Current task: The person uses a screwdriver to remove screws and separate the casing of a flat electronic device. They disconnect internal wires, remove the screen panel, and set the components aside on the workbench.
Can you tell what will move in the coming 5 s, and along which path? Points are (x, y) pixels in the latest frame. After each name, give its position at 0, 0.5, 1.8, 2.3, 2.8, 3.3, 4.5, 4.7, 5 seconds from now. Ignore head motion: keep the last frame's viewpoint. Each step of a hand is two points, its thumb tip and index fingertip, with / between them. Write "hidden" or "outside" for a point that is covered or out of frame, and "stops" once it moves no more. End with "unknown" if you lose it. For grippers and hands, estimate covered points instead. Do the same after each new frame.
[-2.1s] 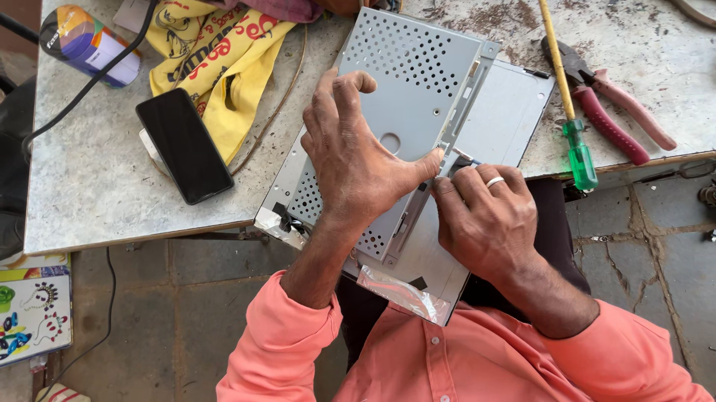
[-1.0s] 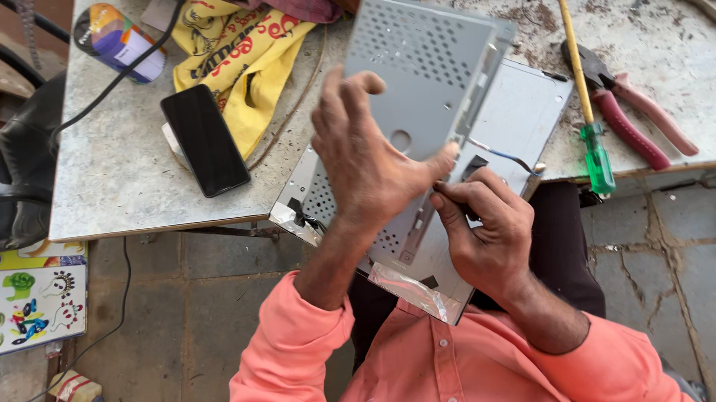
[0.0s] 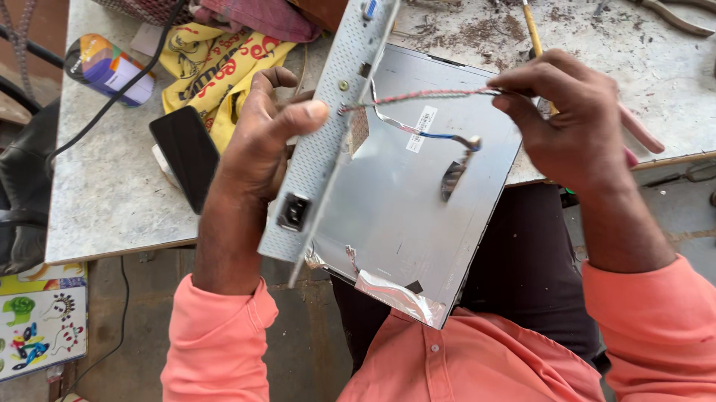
perforated metal casing with circuit boards: (329, 132) (297, 155) (281, 167) (268, 166) (313, 164) (454, 135) (444, 106) stops
left hand: (315, 100)/(299, 66) (276, 151)/(273, 110) (253, 166)/(251, 123) (237, 150)/(231, 107) (282, 148)/(284, 104) (422, 136)/(376, 110) (314, 185)/(284, 161) (327, 189)/(292, 153) (335, 191)/(301, 150)
right hand: (497, 98)/(497, 87) (444, 123)/(437, 106) (343, 119)/(348, 134) (351, 107)/(349, 122) (438, 69)/(402, 82) (530, 168)/(532, 110) (506, 73)/(521, 32) (426, 120)/(423, 87) (337, 155)/(351, 129)

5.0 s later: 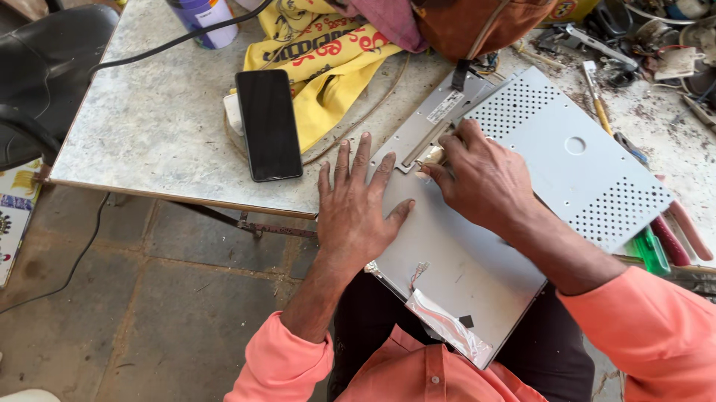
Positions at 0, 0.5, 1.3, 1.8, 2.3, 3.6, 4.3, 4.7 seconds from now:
perforated metal casing with circuit boards: (568, 159) (568, 159) (568, 159) (568, 159) (568, 159) outside outside outside
left hand: (410, 204)/(390, 152) (399, 191)/(393, 159) (387, 188)/(389, 157) (387, 190)/(391, 156) (391, 188)/(389, 155) (398, 188)/(389, 159) (399, 190)/(392, 161) (400, 194)/(386, 165)
right hand: (427, 170)/(446, 150) (427, 150)/(443, 150) (426, 162)/(437, 169) (468, 148)/(468, 158) (545, 221)/(602, 125) outside outside outside

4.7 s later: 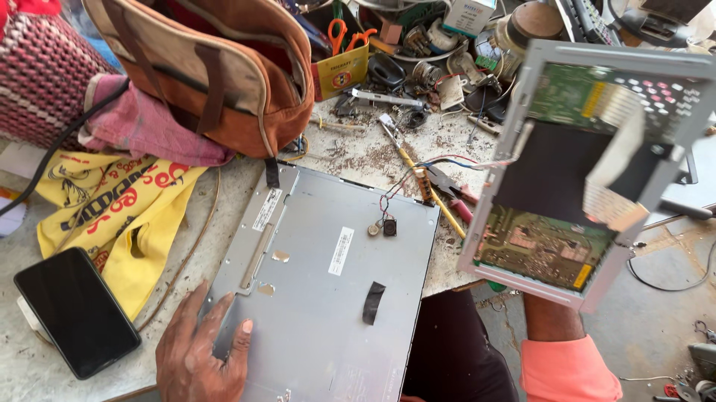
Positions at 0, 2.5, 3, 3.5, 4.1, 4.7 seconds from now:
perforated metal casing with circuit boards: (576, 176) (559, 173) (577, 174) (498, 198) (345, 332) (327, 340)
right hand: (531, 202)/(515, 170) (567, 238)/(554, 221) (559, 207)/(542, 191) (510, 241)/(486, 226) (409, 337)/(384, 324) (406, 337)/(396, 350)

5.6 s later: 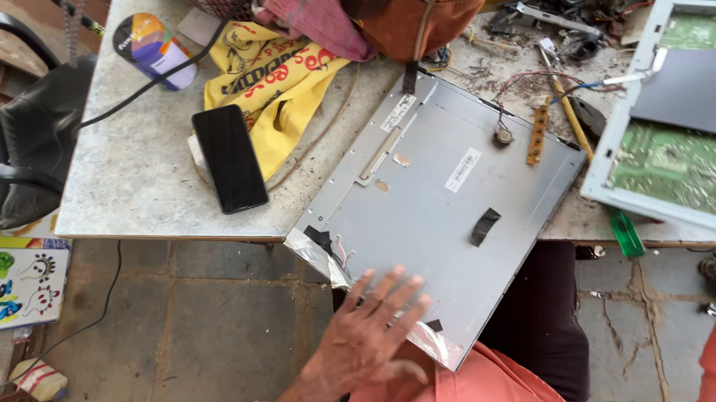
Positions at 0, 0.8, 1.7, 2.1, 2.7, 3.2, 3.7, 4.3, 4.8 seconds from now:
perforated metal casing with circuit boards: (666, 112) (686, 120) (691, 111) stops
flat LCD screen panel: (439, 214) (436, 227) (321, 151) (360, 144) (367, 126) (368, 131) (352, 144) (476, 234) (473, 248)
left hand: (418, 352)/(422, 299) (413, 312)/(408, 311) (243, 301)/(225, 271) (238, 319)/(246, 276) (237, 325)/(259, 282) (235, 323)/(258, 281) (230, 332)/(240, 271) (384, 359)/(379, 346) (413, 360)/(404, 359)
right hand: (711, 154)/(704, 138) outside unknown

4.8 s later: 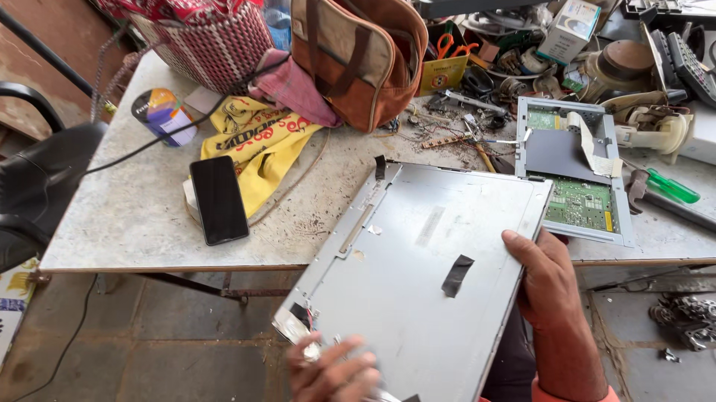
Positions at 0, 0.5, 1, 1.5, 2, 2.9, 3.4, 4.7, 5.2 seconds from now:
flat LCD screen panel: (420, 274) (389, 274) (379, 279) (384, 267) (387, 266) (385, 262) (400, 265) (396, 266) (390, 268)
left hand: (371, 378)/(361, 374) (343, 352)/(248, 324) (309, 375)/(303, 334) (305, 348)/(308, 328) (298, 336)/(308, 339) (288, 320)/(283, 333) (284, 287)/(278, 283) (225, 257)/(242, 269) (254, 300)/(252, 288)
right hand: (513, 238)/(499, 225) (484, 261)/(472, 265) (467, 279)/(458, 280) (472, 295)/(460, 302) (475, 305)/(461, 318) (491, 302)/(484, 309) (493, 304)/(485, 305) (484, 306)/(478, 318) (490, 331)/(506, 340)

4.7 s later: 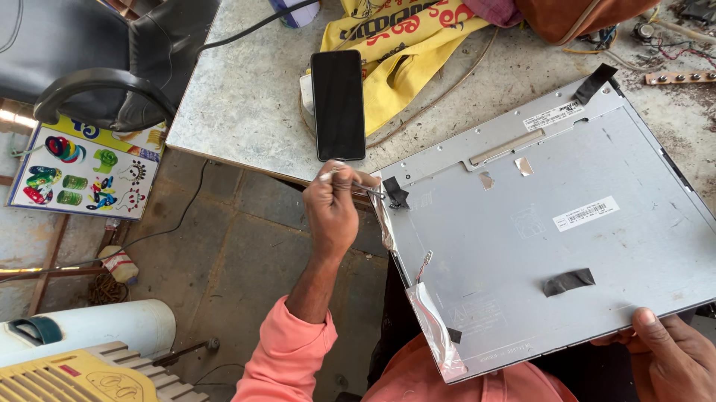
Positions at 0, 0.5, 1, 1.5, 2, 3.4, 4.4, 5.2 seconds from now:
left hand: (344, 166)/(357, 183) (378, 233)/(373, 214) (381, 226)/(381, 240) (407, 238)/(388, 250) (391, 233)/(380, 252) (338, 131)/(317, 143) (345, 180)/(348, 174) (334, 188)/(338, 186)
right hand: (644, 308)/(619, 312) (635, 335)/(649, 350) (477, 241)/(485, 228) (453, 212)/(465, 203) (463, 213)/(469, 204) (467, 217)/(472, 203) (471, 213)/(476, 201) (469, 212)/(475, 199)

